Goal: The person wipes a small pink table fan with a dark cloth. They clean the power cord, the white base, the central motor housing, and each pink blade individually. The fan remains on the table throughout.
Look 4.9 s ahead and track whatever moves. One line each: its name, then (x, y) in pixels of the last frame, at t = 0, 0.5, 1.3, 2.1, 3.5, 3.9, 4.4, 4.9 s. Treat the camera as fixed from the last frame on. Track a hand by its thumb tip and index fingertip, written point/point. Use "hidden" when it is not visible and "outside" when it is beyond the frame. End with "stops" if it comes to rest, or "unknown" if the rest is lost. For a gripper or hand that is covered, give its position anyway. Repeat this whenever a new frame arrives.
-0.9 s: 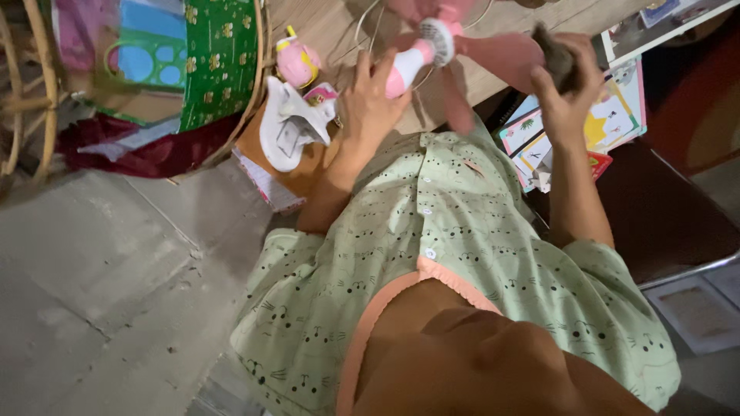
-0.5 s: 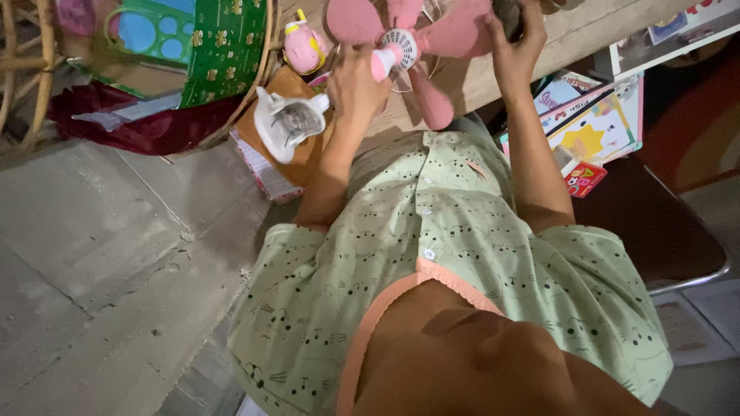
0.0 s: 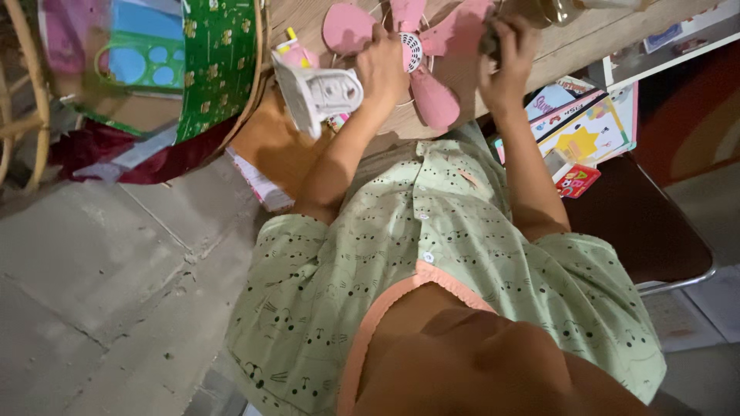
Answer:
dark cloth: (491, 42) (429, 37) (443, 46) (440, 31) (434, 35) (440, 66) (429, 58) (473, 73)
left hand: (395, 69)/(390, 43) (408, 58)/(403, 46) (404, 58)/(404, 44) (408, 62)/(414, 28) (407, 75)/(413, 37) (405, 76)/(413, 37) (402, 76)/(411, 40) (411, 75)/(411, 38)
right hand: (487, 50)/(496, 23) (433, 54)/(424, 31) (444, 59)/(443, 36) (440, 51)/(439, 25) (424, 68)/(420, 39) (437, 88)/(427, 73) (427, 78)/(422, 56) (477, 87)/(466, 67)

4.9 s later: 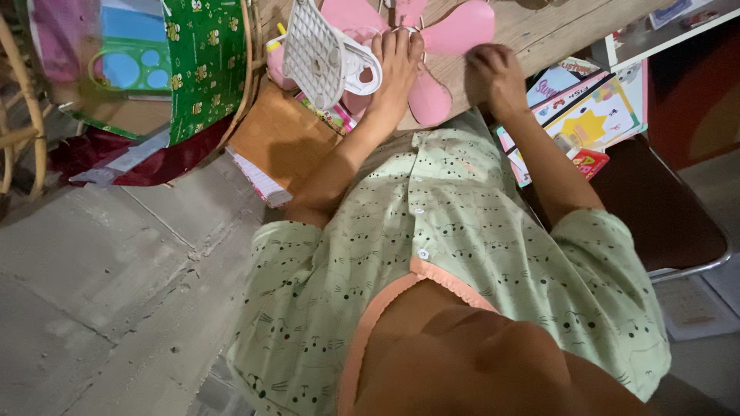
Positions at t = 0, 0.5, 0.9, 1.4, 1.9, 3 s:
dark cloth: (478, 60) (435, 35) (501, 18) (459, 20) (430, 38) (484, 27)
right hand: (483, 74)/(471, 54) (435, 57)/(430, 32) (502, 43)/(497, 5) (459, 32)/(452, 14) (425, 56)/(419, 31) (476, 42)/(478, 16)

